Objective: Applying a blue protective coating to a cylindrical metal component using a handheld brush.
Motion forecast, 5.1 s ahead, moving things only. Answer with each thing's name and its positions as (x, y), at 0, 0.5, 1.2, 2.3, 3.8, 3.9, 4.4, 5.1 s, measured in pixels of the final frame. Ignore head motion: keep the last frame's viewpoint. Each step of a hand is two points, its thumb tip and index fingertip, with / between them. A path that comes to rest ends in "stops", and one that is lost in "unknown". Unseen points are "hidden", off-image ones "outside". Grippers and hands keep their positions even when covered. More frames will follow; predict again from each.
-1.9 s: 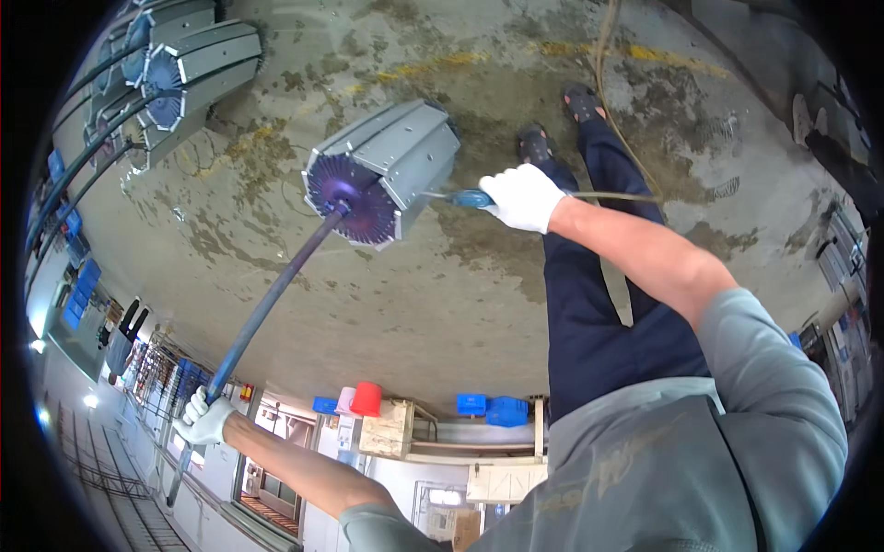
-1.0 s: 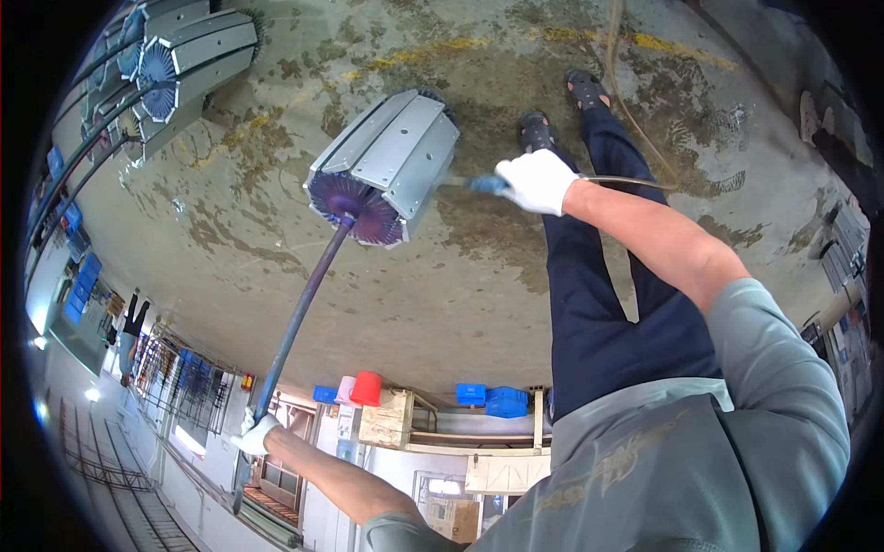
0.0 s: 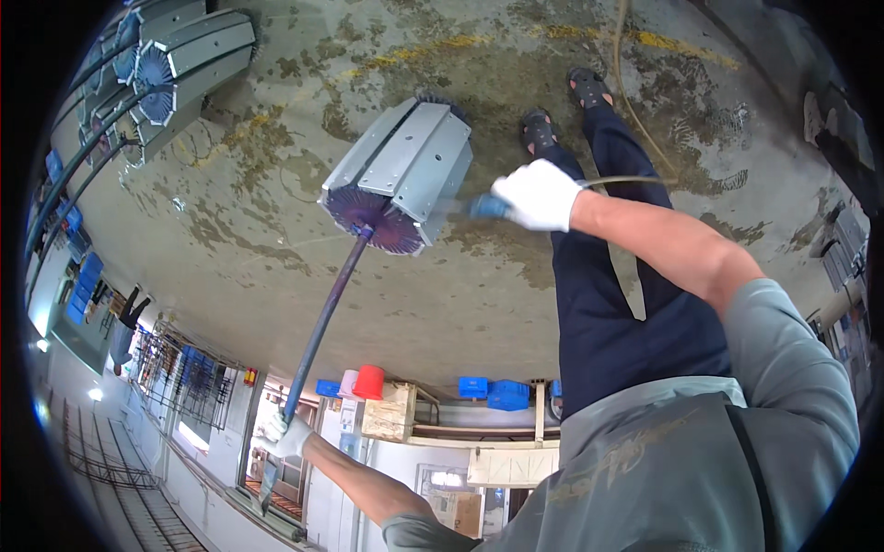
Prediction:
cylindrical rack of metal plates on a long pole: (394, 179) (401, 181) (416, 187) (416, 184) (416, 188) (416, 187) (414, 186) (416, 178)
blue air blow gun with hose: (489, 207) (502, 170) (484, 204) (489, 149) (479, 123) (480, 122) (499, 208) (503, 118)
left hand: (253, 435)/(275, 442) (283, 448)/(305, 451) (344, 445)/(360, 447) (343, 438)/(360, 441) (337, 439)/(354, 443) (336, 439)/(352, 443) (334, 439)/(351, 442) (344, 426)/(359, 427)
right hand: (505, 208)/(515, 195) (518, 169)/(528, 163) (498, 211)/(509, 196) (496, 161)/(509, 153) (489, 133)/(501, 126) (490, 132)/(502, 125) (512, 204)/(520, 190) (518, 130)/(528, 126)

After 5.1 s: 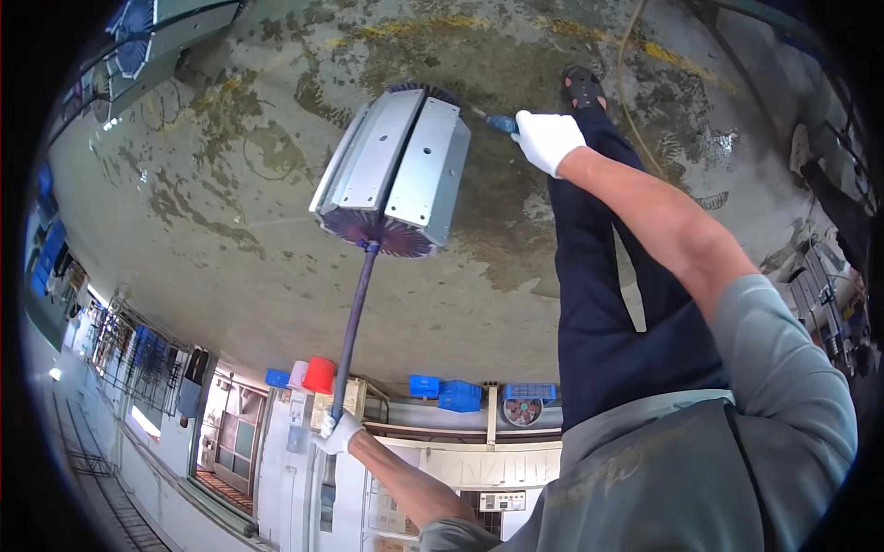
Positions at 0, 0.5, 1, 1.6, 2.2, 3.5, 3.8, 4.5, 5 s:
cylindrical rack of metal plates on a long pole: (391, 175) (404, 188) (407, 193) (403, 191) (402, 192) (410, 198) (414, 201) (424, 200) (428, 199)
blue air blow gun with hose: (501, 123) (500, 175) (487, 191) (500, 165) (493, 131) (496, 193) (499, 175) (488, 173) (501, 140)
left hand: (307, 440)/(324, 441) (261, 430)/(291, 438) (278, 434)/(303, 441) (285, 440)/(308, 446) (280, 437)/(304, 444) (317, 421)/(338, 423) (338, 426)/(361, 428) (374, 437)/(397, 438) (381, 439)/(399, 436)
right hand: (516, 138)/(526, 135) (507, 188)/(524, 175) (502, 200)/(514, 189) (520, 173)/(527, 166) (504, 143)/(516, 138) (506, 204)/(517, 191) (508, 192)/(525, 180) (496, 185)/(512, 173) (513, 150)/(526, 143)

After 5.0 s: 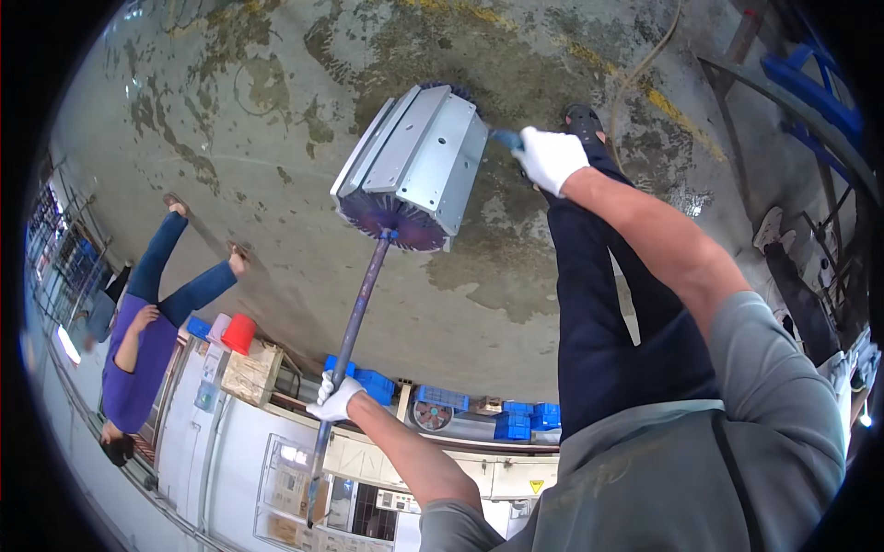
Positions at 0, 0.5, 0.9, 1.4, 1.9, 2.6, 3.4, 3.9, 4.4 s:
cylindrical rack of metal plates on a long pole: (409, 172) (408, 171) (413, 177) (422, 177) (432, 172) (428, 173) (427, 173) (435, 172) (450, 182)
blue air blow gun with hose: (507, 139) (494, 133) (499, 172) (515, 195) (532, 216) (520, 152) (535, 211) (551, 194) (536, 225)
left hand: (302, 405)/(323, 405) (301, 394)/(323, 401) (324, 398)/(345, 406) (301, 394)/(330, 400) (289, 384)/(314, 390) (279, 374)/(301, 384) (286, 379)/(304, 384) (300, 380)/(323, 392) (344, 399)/(365, 407)
right hand: (515, 153)/(528, 151) (503, 143)/(515, 138) (513, 182)/(522, 173) (519, 207)/(536, 192) (542, 228)/(552, 213) (533, 163)/(544, 159) (545, 225)/(552, 213) (558, 209)/(568, 201) (550, 232)/(562, 222)

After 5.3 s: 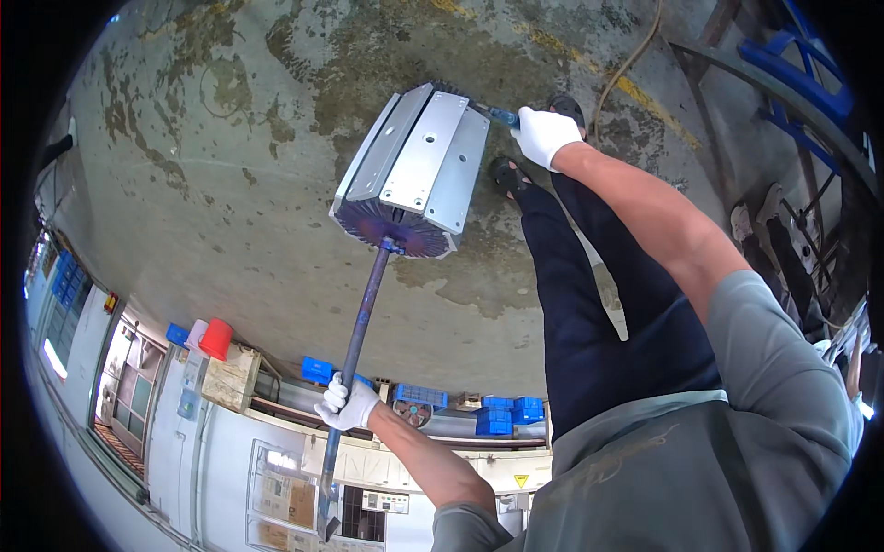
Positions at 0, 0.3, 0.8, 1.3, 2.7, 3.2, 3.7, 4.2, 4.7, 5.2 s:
cylindrical rack of metal plates on a long pole: (410, 174) (408, 175) (407, 174) (405, 169) (429, 198) (432, 198) (435, 193) stops
blue air blow gun with hose: (506, 117) (496, 116) (477, 122) (482, 216) (526, 193) (520, 235) (507, 218) (529, 188) (520, 123) (539, 136)
left hand: (315, 403)/(336, 412) (309, 405)/(332, 414) (309, 405)/(331, 411) (296, 396)/(320, 406) (323, 392)/(346, 400) (345, 398)/(362, 397) (359, 409)/(377, 410) (349, 415)/(369, 416) (352, 416)/(374, 420) (344, 422)/(366, 417)
right hand: (513, 131)/(527, 128) (507, 129)/(519, 125) (483, 137)/(496, 128) (492, 229)/(506, 210) (529, 213)/(544, 204) (530, 251)/(544, 234) (521, 228)/(531, 212) (542, 199)/(552, 189) (529, 136)/(539, 130) (550, 150)/(562, 146)

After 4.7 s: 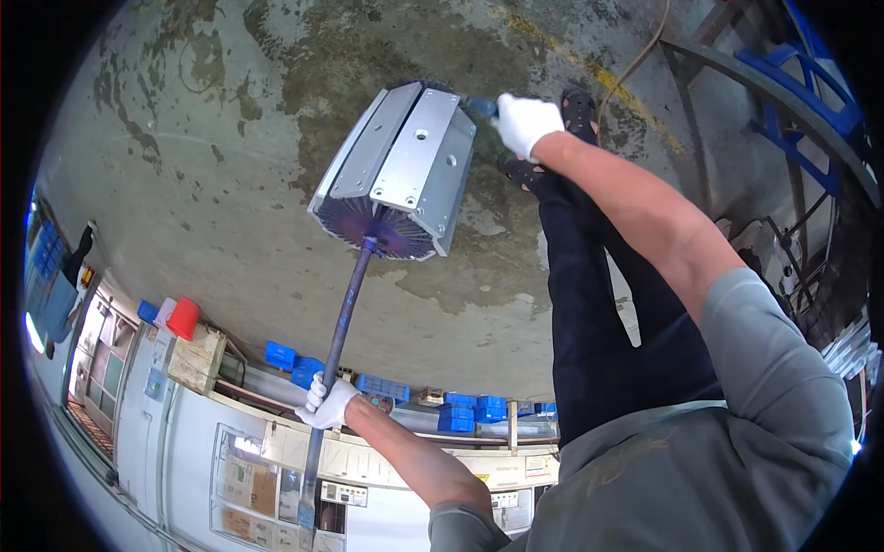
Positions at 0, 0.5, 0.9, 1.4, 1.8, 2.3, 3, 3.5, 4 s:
cylindrical rack of metal plates on a long pole: (392, 174) (395, 174) (394, 179) (410, 196) (409, 203) (409, 207) (410, 200) stops
blue air blow gun with hose: (485, 108) (504, 123) (523, 173) (519, 209) (501, 209) (515, 230) (515, 186) (517, 173) (517, 166)
left hand: (293, 404)/(315, 410) (285, 410)/(307, 406) (255, 388)/(284, 397) (265, 385)/(291, 396) (281, 396)/(307, 403) (277, 391)/(302, 397) (274, 394)/(299, 404) stops
right hand: (493, 121)/(505, 116) (514, 137)/(529, 135) (532, 190)/(547, 181) (529, 219)/(542, 208) (517, 218)/(530, 209) (525, 242)/(538, 233) (522, 196)/(534, 191) (529, 185)/(539, 180) (530, 176)/(539, 173)

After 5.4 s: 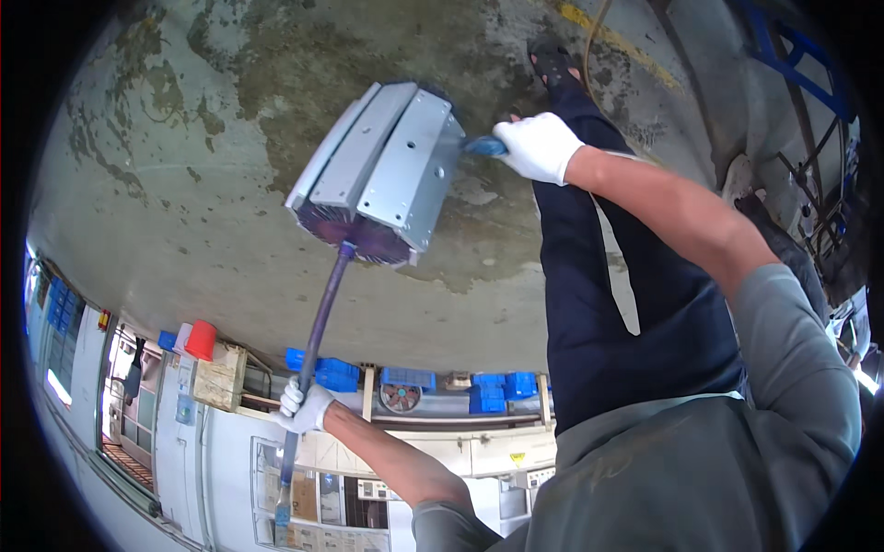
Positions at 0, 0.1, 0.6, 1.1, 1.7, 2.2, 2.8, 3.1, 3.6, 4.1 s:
cylindrical rack of metal plates on a long pole: (374, 177) (374, 177) (374, 177) (371, 183) (390, 187) stops
blue air blow gun with hose: (488, 146) (492, 125) (482, 169) (484, 218) (500, 167) (501, 146) (488, 126) (479, 115) (478, 174) (503, 166)
left hand: (266, 408)/(291, 414) (267, 411)/(292, 416) (267, 409)/(293, 415) (275, 411)/(294, 409) (271, 396)/(299, 404) (288, 404)/(314, 412) (283, 412)/(311, 418) (285, 410)/(312, 416) (285, 406)/(313, 412) (286, 403)/(314, 410)
right hand: (507, 141)/(516, 134) (511, 133)/(519, 128) (489, 178)/(500, 161) (497, 221)/(502, 204) (506, 176)/(524, 164) (508, 163)/(521, 153) (501, 136)/(514, 129) (491, 125)/(503, 120) (484, 187)/(502, 171) (524, 171)/(533, 163)

